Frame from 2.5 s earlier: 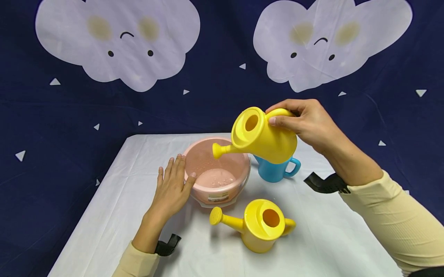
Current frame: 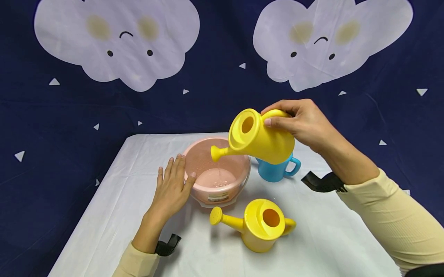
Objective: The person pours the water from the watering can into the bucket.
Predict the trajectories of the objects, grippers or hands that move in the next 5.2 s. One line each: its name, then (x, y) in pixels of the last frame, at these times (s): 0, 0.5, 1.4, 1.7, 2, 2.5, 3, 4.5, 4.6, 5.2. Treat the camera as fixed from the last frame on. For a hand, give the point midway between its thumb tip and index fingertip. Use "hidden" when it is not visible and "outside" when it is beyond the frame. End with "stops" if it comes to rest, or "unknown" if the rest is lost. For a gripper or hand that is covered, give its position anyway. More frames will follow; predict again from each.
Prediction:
right hand: (263, 119) (261, 118) (258, 118) (256, 119) (255, 120) (253, 121) (252, 121) (249, 122) stops

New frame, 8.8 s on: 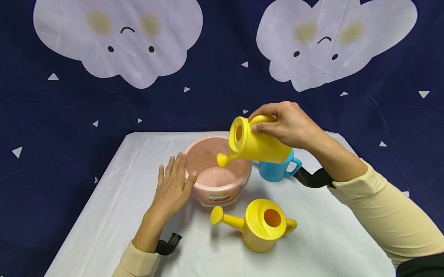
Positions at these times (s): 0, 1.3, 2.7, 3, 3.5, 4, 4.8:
yellow watering can: (259, 141) (260, 141) (271, 140) (275, 142) (278, 148) (284, 152) (294, 163)
right hand: (252, 125) (252, 125) (275, 123) (285, 125) (295, 133) (306, 138) (320, 156)

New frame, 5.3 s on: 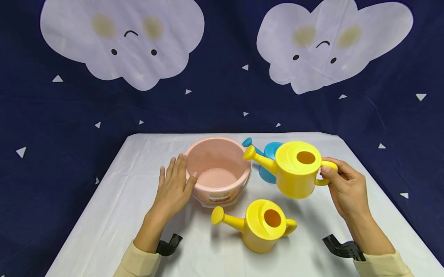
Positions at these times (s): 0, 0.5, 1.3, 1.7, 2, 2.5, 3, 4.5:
yellow watering can: (297, 169) (301, 177) (302, 189) (301, 194) (299, 195) (298, 198) (295, 199) (292, 198)
right hand: (323, 164) (327, 174) (328, 189) (327, 193) (323, 195) (321, 199) (319, 202) (321, 186)

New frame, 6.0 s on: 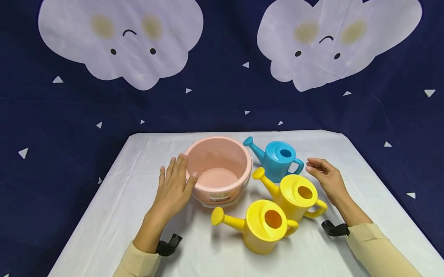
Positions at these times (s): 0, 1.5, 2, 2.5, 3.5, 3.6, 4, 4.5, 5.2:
blue watering can: (278, 161) (278, 161) (278, 161) (278, 161) (282, 162) (283, 161) (286, 162) (289, 160) (296, 152)
right hand: (308, 163) (298, 163) (295, 163) (295, 163) (301, 161) (302, 161) (305, 159) (308, 157) (317, 147)

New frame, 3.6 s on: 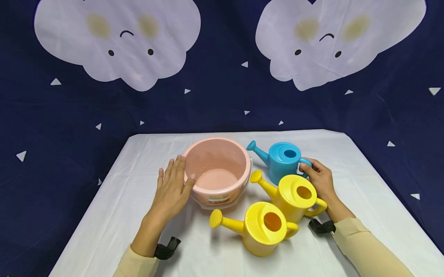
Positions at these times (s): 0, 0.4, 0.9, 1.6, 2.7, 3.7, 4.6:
blue watering can: (283, 162) (286, 163) (289, 161) (296, 153) (299, 143) (286, 147) (280, 151)
right hand: (302, 161) (305, 160) (309, 158) (318, 148) (323, 134) (310, 135) (299, 135)

